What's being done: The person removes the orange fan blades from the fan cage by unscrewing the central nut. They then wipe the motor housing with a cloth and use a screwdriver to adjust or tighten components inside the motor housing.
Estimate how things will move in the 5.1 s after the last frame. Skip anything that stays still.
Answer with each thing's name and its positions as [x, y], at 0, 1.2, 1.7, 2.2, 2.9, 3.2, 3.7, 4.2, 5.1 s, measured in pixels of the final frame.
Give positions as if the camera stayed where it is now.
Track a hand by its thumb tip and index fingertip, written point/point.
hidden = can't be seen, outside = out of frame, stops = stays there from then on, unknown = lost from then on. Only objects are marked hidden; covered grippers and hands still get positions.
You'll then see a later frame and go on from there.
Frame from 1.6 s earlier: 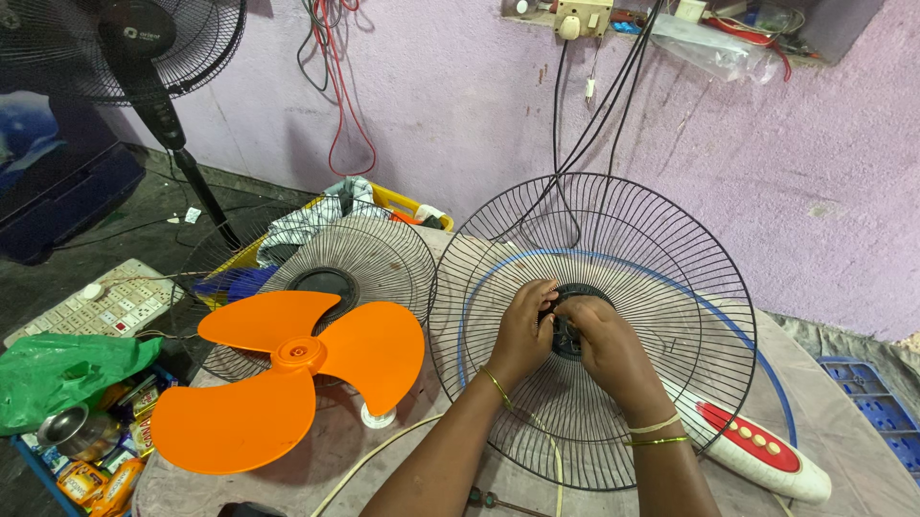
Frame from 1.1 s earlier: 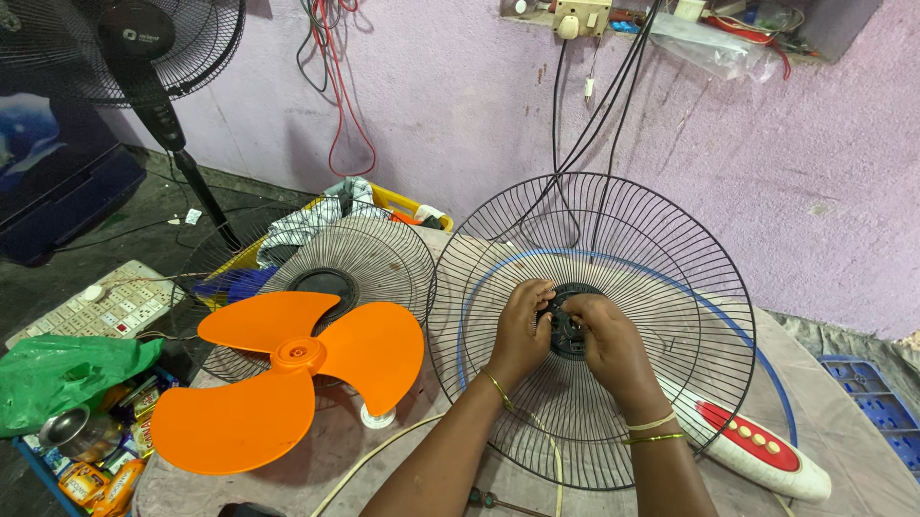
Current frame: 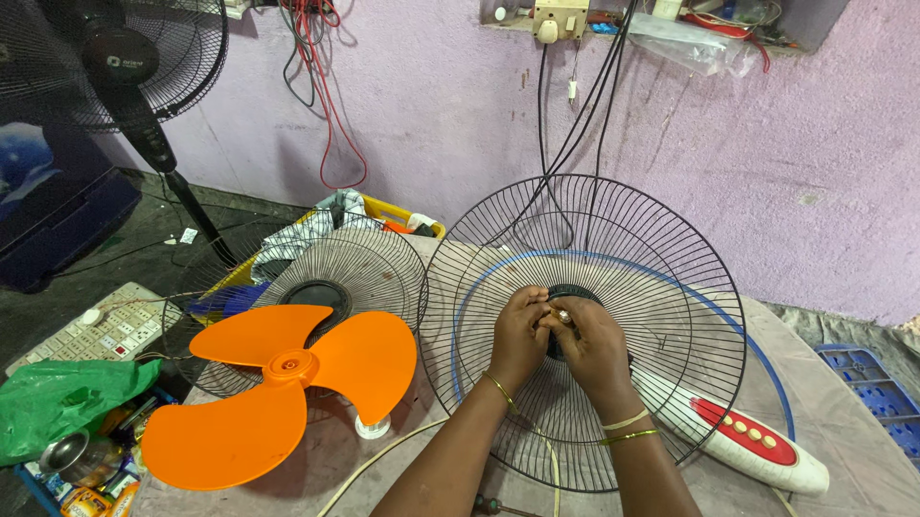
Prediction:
yellow-handled screwdriver: [562, 316] [555, 324] [670, 326] [826, 330] [839, 358] [743, 326] [623, 355] [590, 354] [595, 357]
left hand: [550, 318]/[552, 307] [551, 320]/[551, 310] [553, 321]/[553, 309] [538, 312]/[536, 303] [543, 337]/[510, 302] [572, 362]/[533, 301] stops
right hand: [549, 319]/[553, 300] [557, 327]/[553, 309] [556, 324]/[556, 314] [888, 344]/[864, 343] [901, 379]/[881, 381] [774, 325]/[794, 322] [629, 360]/[648, 349] [595, 369]/[602, 365] [604, 377]/[606, 371]

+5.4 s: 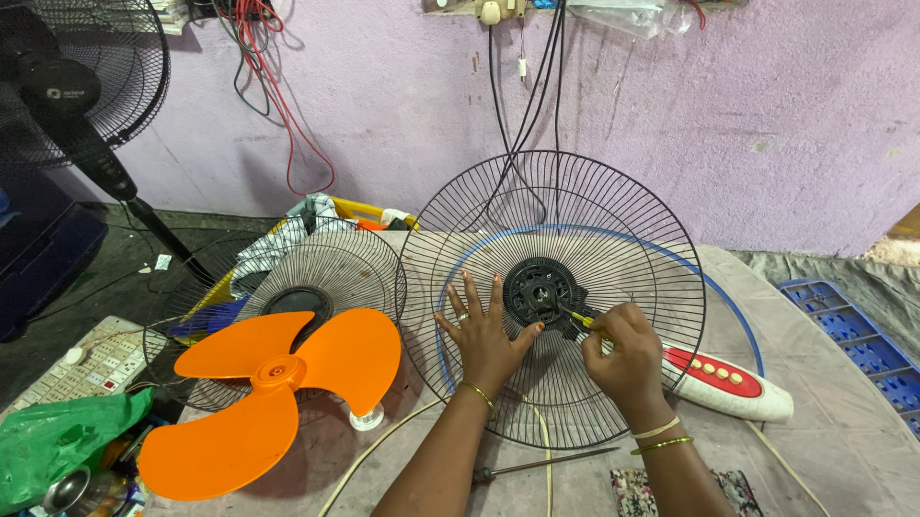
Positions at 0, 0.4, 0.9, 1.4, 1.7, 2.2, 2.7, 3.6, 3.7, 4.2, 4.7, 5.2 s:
yellow-handled screwdriver: [582, 320] [574, 331] [567, 321] [568, 318] [567, 324] [546, 332] [570, 344] [551, 343] [555, 339] [581, 322] [567, 334] [561, 340]
right hand: [595, 330]/[595, 323] [574, 338]/[579, 323] [573, 329]/[575, 317] [567, 337]/[570, 323] [569, 332]/[575, 321] [545, 343]/[549, 328] [558, 338]/[564, 323] [546, 343]/[549, 328] [548, 338]/[551, 325] [568, 325]/[575, 315] [554, 332]/[558, 321] [552, 340]/[554, 327]

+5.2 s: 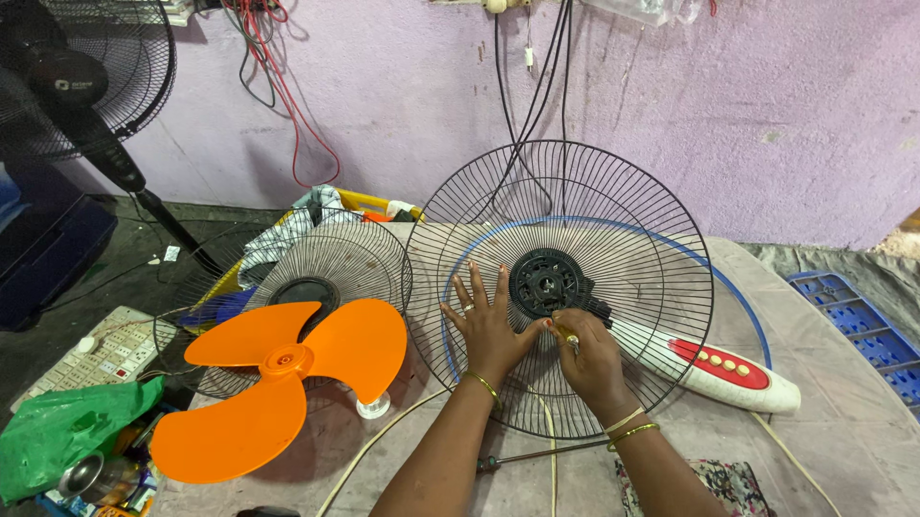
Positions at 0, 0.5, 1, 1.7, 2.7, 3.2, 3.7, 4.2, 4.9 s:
yellow-handled screwdriver: [565, 333] [556, 338] [561, 346] [557, 334] [582, 320] [571, 328] [591, 314] [587, 316] [577, 321]
right hand: [556, 333]/[558, 319] [553, 337]/[551, 320] [560, 346]/[553, 325] [552, 329]/[552, 318] [567, 322]/[569, 312] [559, 326]/[561, 315] [581, 315]/[581, 305] [574, 317]/[575, 306] [571, 324]/[566, 309]

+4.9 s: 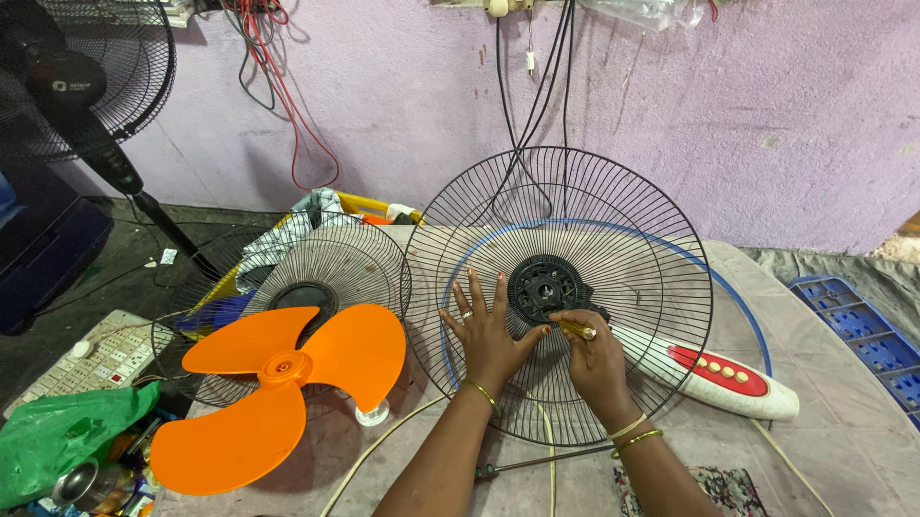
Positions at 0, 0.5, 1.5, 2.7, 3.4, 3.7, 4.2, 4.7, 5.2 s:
yellow-handled screwdriver: [575, 327] [572, 328] [579, 320] [577, 319] [573, 315] [579, 312] [573, 314] [581, 309] [567, 321]

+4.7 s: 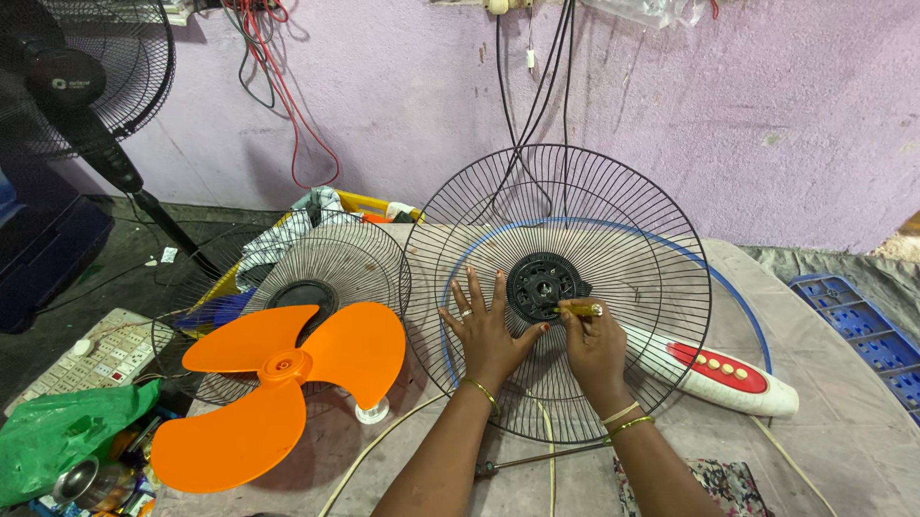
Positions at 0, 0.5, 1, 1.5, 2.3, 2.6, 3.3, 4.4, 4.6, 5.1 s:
yellow-handled screwdriver: [581, 309] [567, 321] [553, 329] [573, 314] [534, 340] [511, 352] [569, 317] [590, 315] [613, 311] [602, 316]
left hand: [548, 328]/[500, 274] [547, 328]/[500, 273] [546, 328]/[499, 273] [546, 329]/[497, 275] [540, 327]/[498, 275] [521, 325]/[500, 271] [545, 327]/[497, 274] stops
right hand: [566, 313]/[569, 305] [558, 322]/[560, 311] [551, 326]/[553, 315] [559, 317]/[563, 308] [541, 346]/[535, 320] [525, 351]/[517, 331] [556, 317]/[556, 312] [584, 312]/[584, 307] [611, 306]/[610, 302] [585, 314]/[586, 306]

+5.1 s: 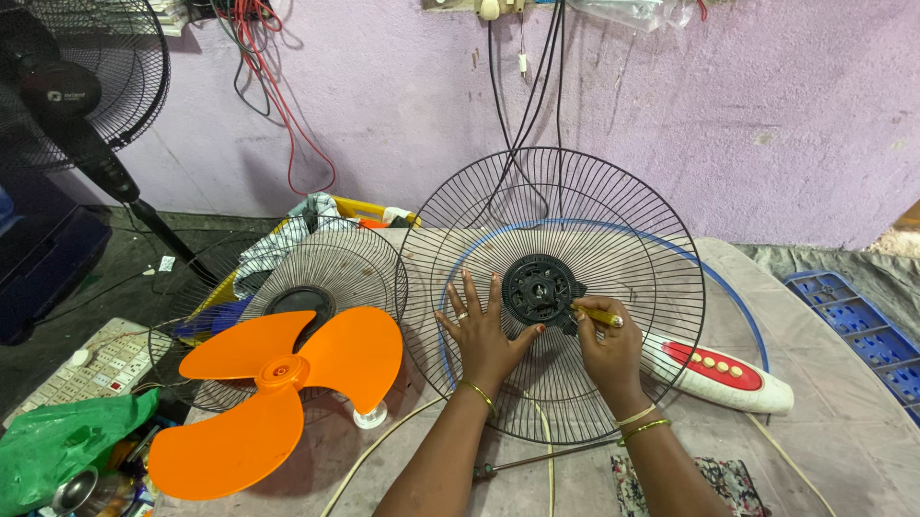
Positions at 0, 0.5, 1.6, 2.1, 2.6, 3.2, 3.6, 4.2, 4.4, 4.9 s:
yellow-handled screwdriver: [598, 314] [579, 320] [570, 312] [569, 302] [584, 278] [570, 279] [571, 277] [574, 279] [570, 278] hidden
right hand: [581, 312]/[582, 304] [564, 318]/[570, 307] [562, 311]/[560, 292] [558, 295]/[561, 288] [580, 286]/[591, 265] [575, 287]/[571, 265] [579, 288]/[573, 266] [578, 287]/[574, 270] [579, 288]/[573, 268] [569, 302]/[554, 285]

